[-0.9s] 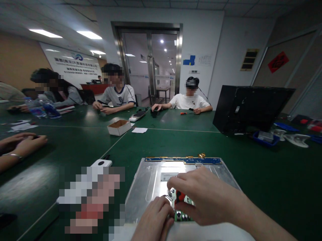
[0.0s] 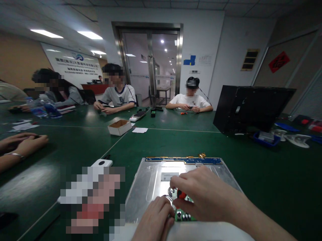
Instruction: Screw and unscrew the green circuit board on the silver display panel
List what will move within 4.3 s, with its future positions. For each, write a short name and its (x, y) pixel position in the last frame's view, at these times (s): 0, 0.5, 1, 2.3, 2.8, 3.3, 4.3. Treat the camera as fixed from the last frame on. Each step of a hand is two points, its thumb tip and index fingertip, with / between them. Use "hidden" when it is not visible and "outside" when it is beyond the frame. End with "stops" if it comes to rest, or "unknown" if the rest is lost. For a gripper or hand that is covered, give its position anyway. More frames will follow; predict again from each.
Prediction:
orange and black screwdriver: (181, 197) (180, 195) (183, 190) hidden hidden outside (214, 162)
left hand: (172, 217)/(176, 219) (171, 218)/(175, 220) (170, 219)/(175, 220) (168, 224)/(170, 205) (164, 226)/(165, 207) (160, 211)/(163, 199) unknown
right hand: (178, 202)/(180, 197) (178, 200)/(179, 196) (182, 195)/(180, 190) unknown

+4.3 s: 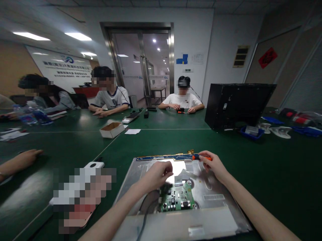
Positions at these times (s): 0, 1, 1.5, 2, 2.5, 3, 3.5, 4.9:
orange and black screwdriver: (198, 157) (200, 156) (200, 156) (200, 157) (200, 156) (201, 155) (203, 154) (194, 165)
right hand: (198, 156)/(198, 156) (201, 154)/(201, 156) (200, 154)/(201, 157) (200, 156)/(201, 154) (202, 154)/(205, 150) (203, 152)/(207, 148) (203, 150)/(207, 142) (193, 164)/(196, 155)

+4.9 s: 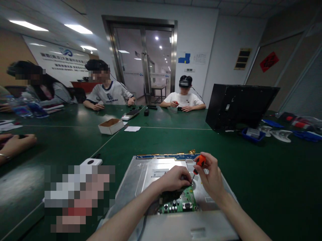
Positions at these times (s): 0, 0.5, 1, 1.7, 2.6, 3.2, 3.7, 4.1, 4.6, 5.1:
right hand: (197, 165)/(200, 155) (193, 168)/(195, 151) (193, 167)/(196, 151) (193, 166)/(196, 150) (196, 164)/(196, 148) (197, 164)/(196, 150) stops

